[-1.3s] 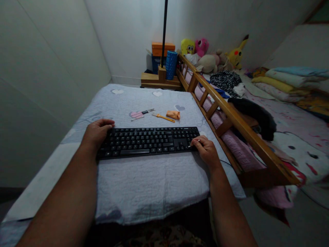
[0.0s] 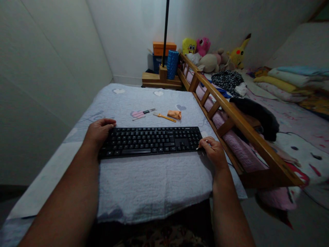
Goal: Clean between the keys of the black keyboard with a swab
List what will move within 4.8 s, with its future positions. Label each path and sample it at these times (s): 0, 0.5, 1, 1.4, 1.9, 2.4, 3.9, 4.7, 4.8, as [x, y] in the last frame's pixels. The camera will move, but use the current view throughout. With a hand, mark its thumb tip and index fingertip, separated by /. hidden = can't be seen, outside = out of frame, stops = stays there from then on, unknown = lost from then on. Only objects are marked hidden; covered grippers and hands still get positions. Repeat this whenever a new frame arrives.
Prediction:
white cotton swab: [199, 147] [201, 147] [200, 143] [199, 141] [201, 139] [199, 140] [202, 140] [200, 142] [200, 142]
right hand: [201, 141]/[200, 147] [203, 140]/[201, 146] [202, 139]/[200, 143] [202, 139]/[199, 141] [204, 137]/[201, 140] [202, 137]/[199, 141] [206, 137]/[202, 140] [203, 138]/[200, 143] [203, 138]/[200, 144]

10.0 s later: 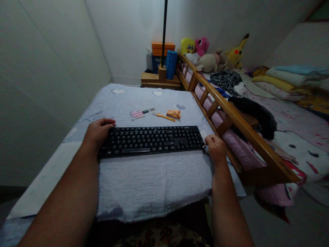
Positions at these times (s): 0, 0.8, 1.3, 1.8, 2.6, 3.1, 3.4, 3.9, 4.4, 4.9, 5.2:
white cotton swab: [205, 145] [208, 142] [206, 139] [204, 138] [202, 141] [203, 145] [203, 145] [200, 145] [199, 142] stops

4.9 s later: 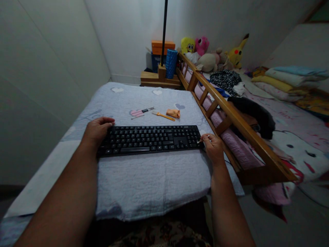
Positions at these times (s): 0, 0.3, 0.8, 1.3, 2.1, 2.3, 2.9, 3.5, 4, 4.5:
white cotton swab: [200, 141] [201, 141] [200, 139] [190, 142] [190, 143] [189, 142] [185, 141] [189, 142] [190, 145] [186, 146]
right hand: [204, 136]/[201, 140] [205, 135]/[202, 140] [205, 134]/[201, 139] [192, 139]/[189, 142] [193, 139]/[190, 144] [191, 137]/[189, 141] [186, 136]/[184, 141] [192, 136]/[190, 142] [191, 139]/[189, 145] [187, 140]/[186, 146]

